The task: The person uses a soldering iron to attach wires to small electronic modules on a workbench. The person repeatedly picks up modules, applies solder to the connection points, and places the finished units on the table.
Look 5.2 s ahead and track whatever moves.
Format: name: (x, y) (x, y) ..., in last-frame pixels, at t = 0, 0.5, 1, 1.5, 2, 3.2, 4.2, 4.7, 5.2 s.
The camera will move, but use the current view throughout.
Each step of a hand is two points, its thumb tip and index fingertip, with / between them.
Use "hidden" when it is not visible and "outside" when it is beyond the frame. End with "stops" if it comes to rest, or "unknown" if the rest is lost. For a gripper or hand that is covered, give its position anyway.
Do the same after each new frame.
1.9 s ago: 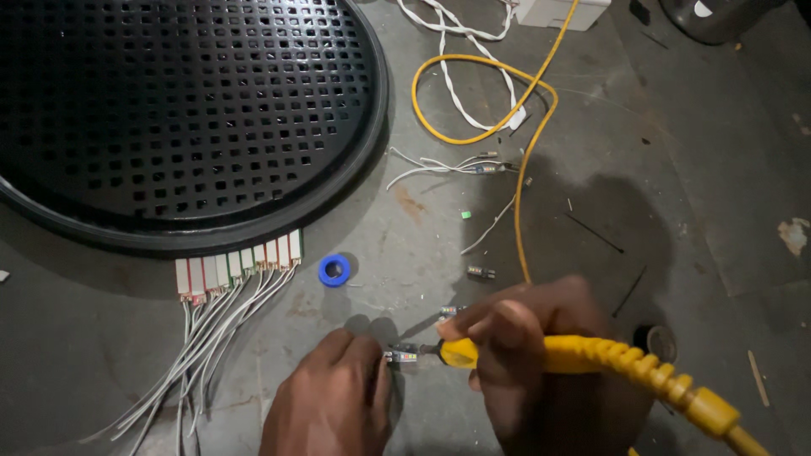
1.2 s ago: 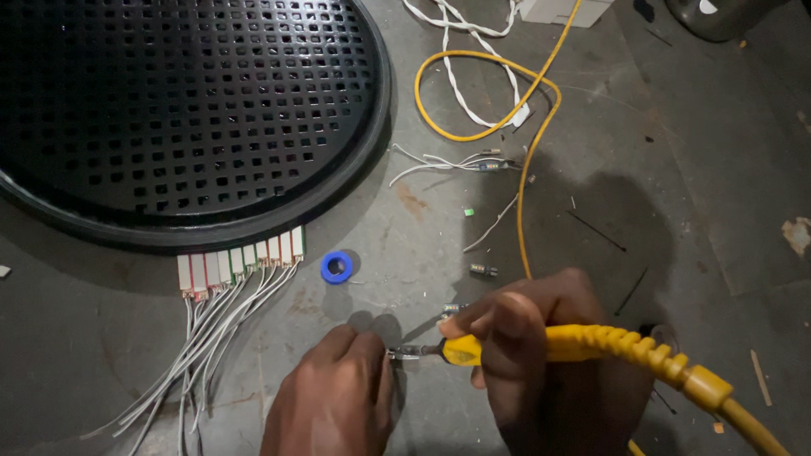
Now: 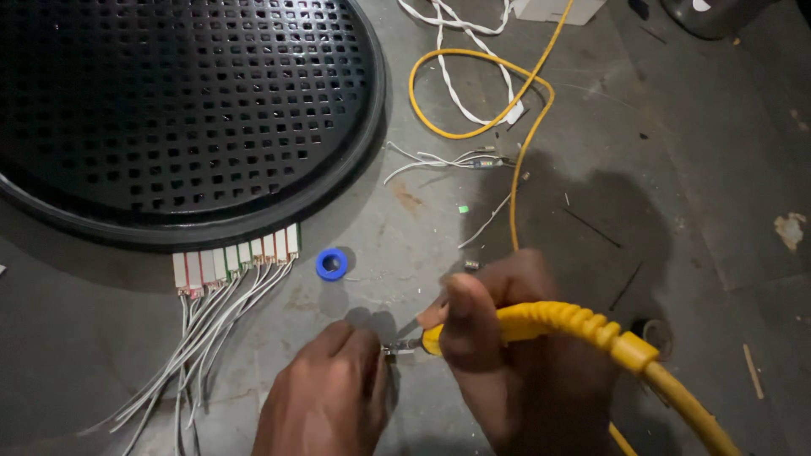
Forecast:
yellow soldering iron: (463, 334) (471, 332) (592, 315) (521, 281) (480, 280) (500, 273) (521, 269) (534, 257) (534, 257)
small LED module with white leads: (398, 350) (399, 349) (400, 349) (400, 350) (396, 345) (422, 322) (430, 326) (449, 321) (444, 323)
left hand: (382, 358)/(372, 351) (380, 363)/(370, 356) (376, 369)/(370, 351) (375, 372)/(372, 347) (382, 358)/(368, 345) (397, 340)/(389, 337) (406, 344)/(398, 336) (397, 344)/(389, 338) (404, 321)/(411, 317)
right hand: (458, 301)/(469, 311) (505, 302)/(506, 313) (586, 300)/(574, 264) (440, 367)/(443, 335) (417, 361)/(416, 337) (454, 338)/(447, 310) (464, 334)/(458, 316) (479, 327)/(480, 309) (469, 327)/(477, 309)

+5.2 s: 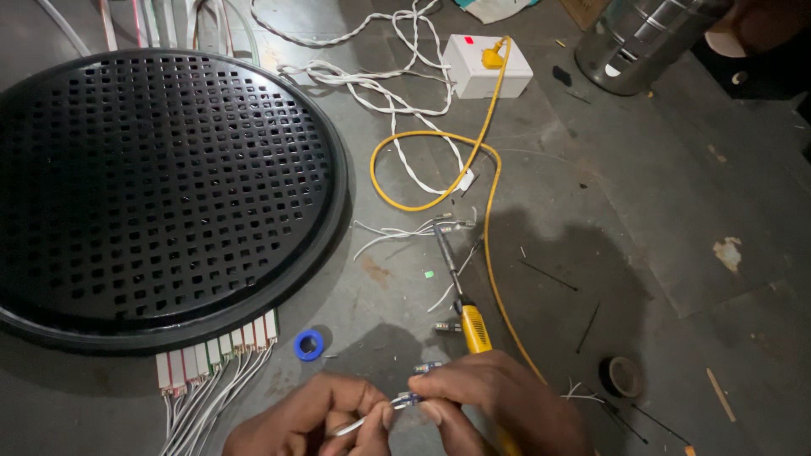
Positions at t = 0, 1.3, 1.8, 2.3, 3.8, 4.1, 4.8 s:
yellow soldering iron: (475, 332) (473, 335) (472, 336) (464, 343) (457, 349) (468, 342) (469, 351)
small LED module with white leads: (408, 399) (423, 395) (427, 393) (417, 400) (412, 402) stops
left hand: (375, 399)/(380, 395) (384, 408)/(377, 417) (396, 400)/(388, 409) (391, 418)/(388, 399) (397, 413)/(378, 385) (391, 405)/(367, 376) (396, 403)/(383, 395)
right hand: (428, 402)/(430, 386) (421, 408)/(426, 365) (431, 403)/(420, 370) (434, 406)/(422, 385) (428, 410)/(416, 386) (417, 390)/(412, 367) (424, 409)/(421, 390)

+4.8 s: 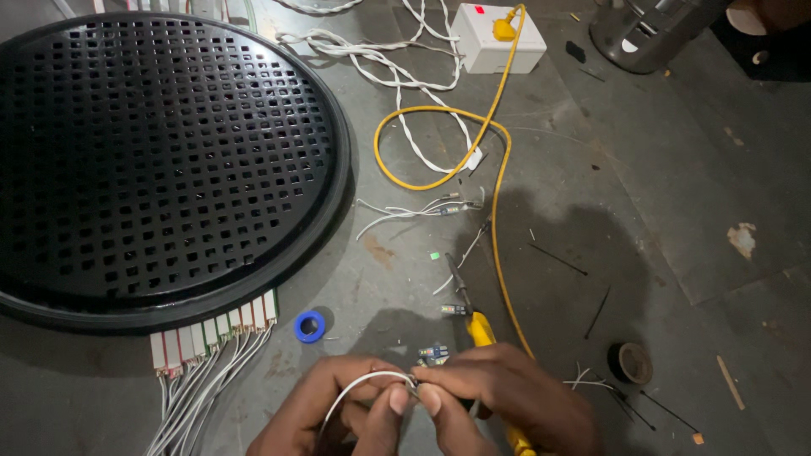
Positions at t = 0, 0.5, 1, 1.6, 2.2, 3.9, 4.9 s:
yellow soldering iron: (482, 334) (479, 336) (477, 338) (476, 338) (475, 339) (603, 268) outside
small LED module with white leads: (416, 383) (415, 384) (416, 383) (418, 384) (416, 384) hidden (458, 213)
left hand: (401, 387)/(388, 379) (404, 389)/(396, 383) (411, 397)/(398, 380) (411, 399)/(402, 379) (408, 398)/(396, 377) (395, 315)/(385, 323) (482, 228)/(484, 193)
right hand: (433, 395)/(429, 375) (431, 397)/(421, 375) (432, 399)/(423, 379) (439, 402)/(424, 378) (437, 408)/(424, 380) (522, 323)/(520, 278) (765, 266)/(763, 241)

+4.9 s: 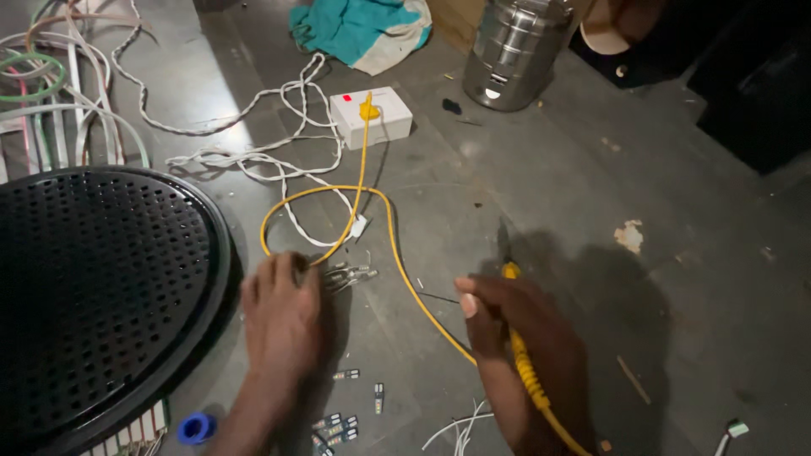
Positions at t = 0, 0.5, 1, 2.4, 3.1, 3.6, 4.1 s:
yellow soldering iron: (512, 281) (526, 285) (463, 312) (311, 397) (315, 399) (318, 402) (327, 399)
small blue LED module: (379, 398) (384, 395) outside outside outside outside outside
left hand: (326, 302)/(322, 273) (387, 408)/(372, 378) outside outside outside outside outside
right hand: (468, 307)/(468, 286) (482, 302)/(482, 282) (400, 366)/(404, 345) outside outside outside outside

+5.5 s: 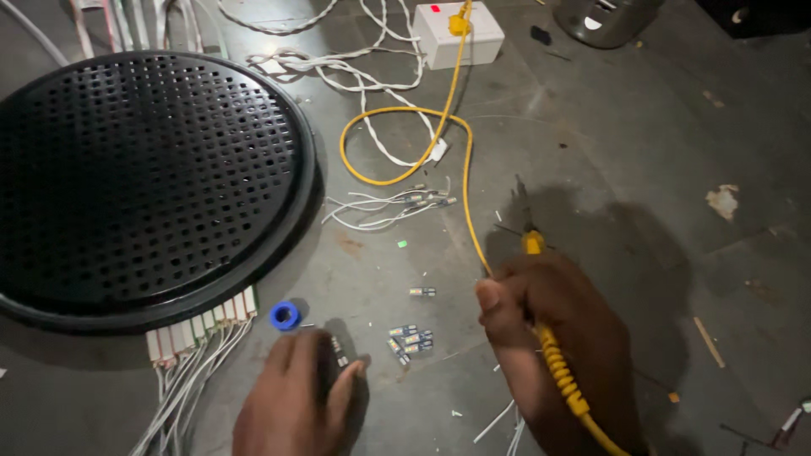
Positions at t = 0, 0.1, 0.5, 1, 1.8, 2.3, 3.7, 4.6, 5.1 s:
yellow soldering iron: (533, 251) (521, 254) (568, 228) (684, 212) (710, 209) (637, 250) (466, 288) (451, 291) (449, 292)
short white wire pair: hidden hidden hidden hidden hidden (373, 393) (296, 371) (300, 372) (307, 374)
left hand: (356, 366)/(329, 335) (350, 373)/(338, 345) (394, 406)/(398, 358) (557, 377)/(553, 311) (636, 371)/(641, 351) (350, 404)/(361, 383) (289, 382)/(283, 379) (292, 379)/(292, 382) (301, 382)/(301, 388)
right hand: (487, 299)/(497, 309) (480, 304)/(488, 316) (584, 248)/(550, 280) (720, 210)/(657, 235) (742, 211)/(676, 233) (745, 232)/(661, 208) (501, 243)/(488, 270) (482, 246)/(475, 265) (478, 246)/(469, 267)

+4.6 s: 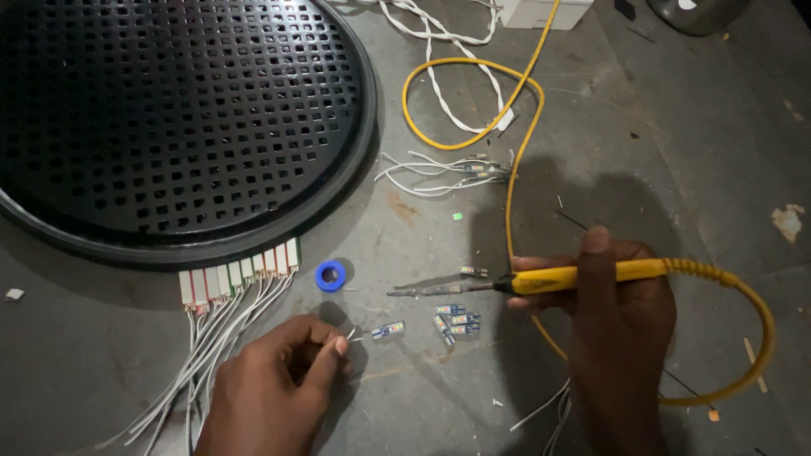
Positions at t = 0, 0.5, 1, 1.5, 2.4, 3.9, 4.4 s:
yellow soldering iron: (547, 280) (545, 280) (543, 279) (542, 280) (531, 279) (512, 271) (543, 277)
left hand: (340, 347)/(335, 349) (349, 351)/(346, 357) (349, 356)/(345, 347) (352, 354)/(346, 345) (346, 341)/(338, 321) (344, 352)/(345, 335) (365, 353)/(361, 340)
right hand: (602, 235)/(579, 254) (596, 234)/(572, 255) (593, 234)/(567, 254) (591, 233)/(563, 258) (576, 238)/(550, 257) (557, 232)/(523, 246) (599, 238)/(577, 248)

